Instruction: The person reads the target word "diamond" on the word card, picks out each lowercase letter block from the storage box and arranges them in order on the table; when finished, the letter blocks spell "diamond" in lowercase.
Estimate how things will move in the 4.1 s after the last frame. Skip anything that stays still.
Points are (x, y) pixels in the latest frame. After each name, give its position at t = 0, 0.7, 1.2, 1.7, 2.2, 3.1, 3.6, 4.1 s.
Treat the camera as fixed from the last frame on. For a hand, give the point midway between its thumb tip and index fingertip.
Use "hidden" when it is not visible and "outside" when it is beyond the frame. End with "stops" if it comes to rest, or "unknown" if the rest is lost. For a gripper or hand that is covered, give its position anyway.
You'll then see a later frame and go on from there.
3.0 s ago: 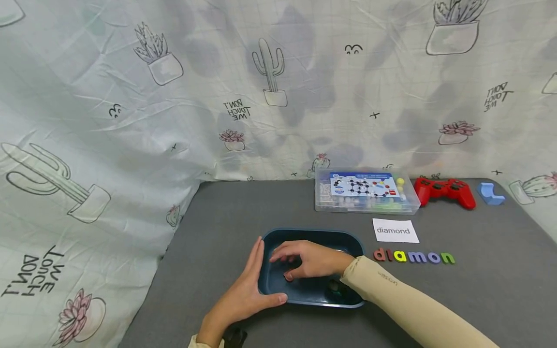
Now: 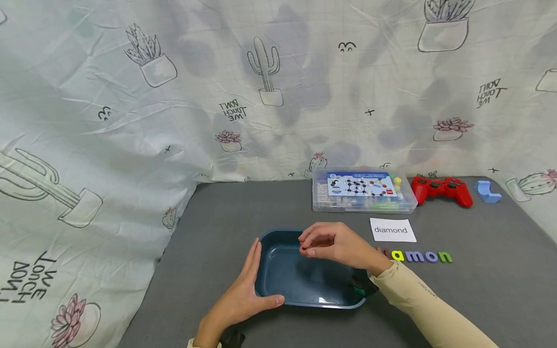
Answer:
reddish-pink lowercase letter d block: (303, 248) (323, 243) (343, 242) (366, 241) (389, 241) (434, 247) (454, 250) (459, 256)
right hand: (303, 253) (317, 243) (340, 241) (365, 241) (386, 241) (432, 246) (454, 249) (462, 255)

